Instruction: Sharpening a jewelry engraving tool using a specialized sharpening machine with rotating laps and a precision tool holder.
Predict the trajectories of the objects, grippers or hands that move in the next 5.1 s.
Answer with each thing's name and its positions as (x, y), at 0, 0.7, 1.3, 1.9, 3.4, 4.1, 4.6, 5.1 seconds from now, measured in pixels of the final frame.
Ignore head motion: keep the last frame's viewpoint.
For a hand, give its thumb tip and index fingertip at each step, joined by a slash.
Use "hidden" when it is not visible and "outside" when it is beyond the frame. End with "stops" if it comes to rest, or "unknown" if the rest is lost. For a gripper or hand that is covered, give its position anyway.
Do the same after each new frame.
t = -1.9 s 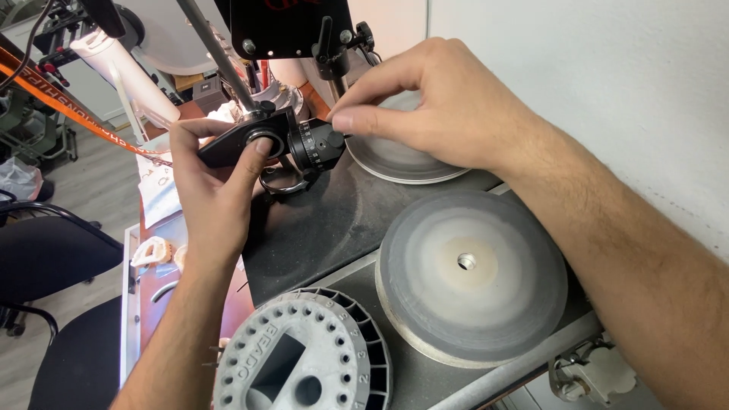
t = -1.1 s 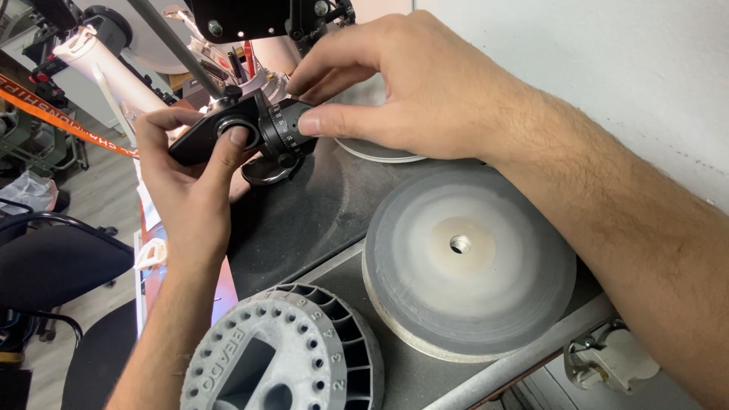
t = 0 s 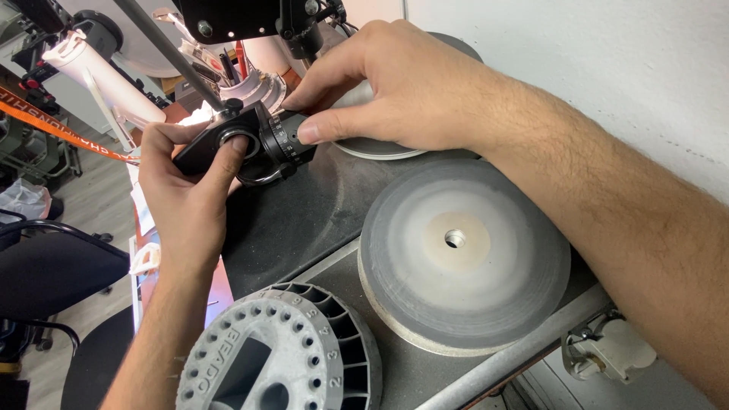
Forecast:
left hand: (239, 140)/(202, 144) (241, 142)/(203, 148) (246, 140)/(220, 106) (239, 141)/(214, 110) (240, 140)/(220, 113) (240, 138)/(221, 110) (241, 140)/(222, 115) (242, 142)/(223, 116)
right hand: (303, 139)/(288, 116) (310, 94)/(301, 107) (307, 122)/(297, 111) (306, 138)/(302, 117) (304, 146)/(292, 121) (304, 145)/(291, 116) (307, 145)/(295, 118) (310, 147)/(302, 122)

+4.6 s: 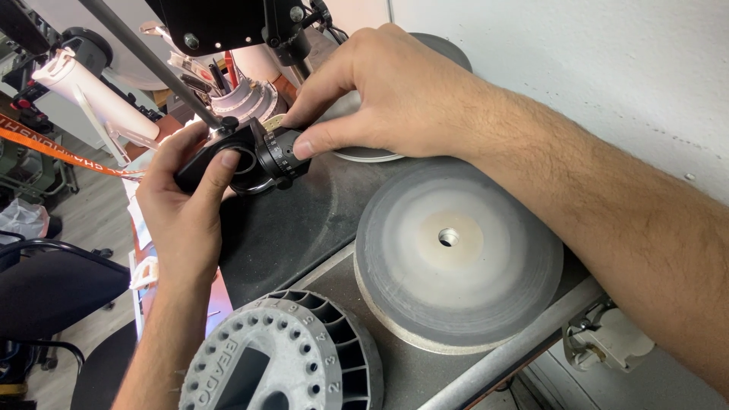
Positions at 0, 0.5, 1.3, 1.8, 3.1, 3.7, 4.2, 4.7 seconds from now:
right hand: (296, 153)/(284, 127) (300, 155)/(290, 130) (300, 158)/(291, 133) (294, 136)/(288, 131) (298, 144)/(290, 132) (299, 144)/(294, 133) (300, 147)/(297, 135) (296, 130)/(298, 133)

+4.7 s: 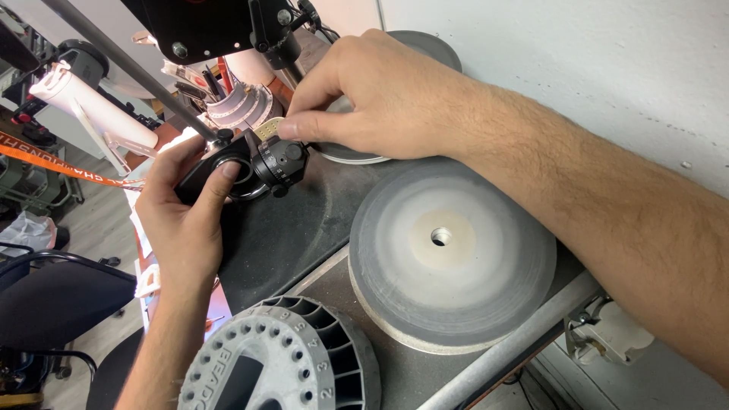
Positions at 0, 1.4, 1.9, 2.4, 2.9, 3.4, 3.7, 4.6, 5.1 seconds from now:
right hand: (282, 135)/(286, 137) (270, 129)/(298, 144) (268, 127)/(292, 143) (269, 130)/(291, 144) (270, 129)/(293, 144) (270, 130)/(294, 145) (270, 131)/(294, 146) (271, 133)/(297, 146) (271, 131)/(301, 148)

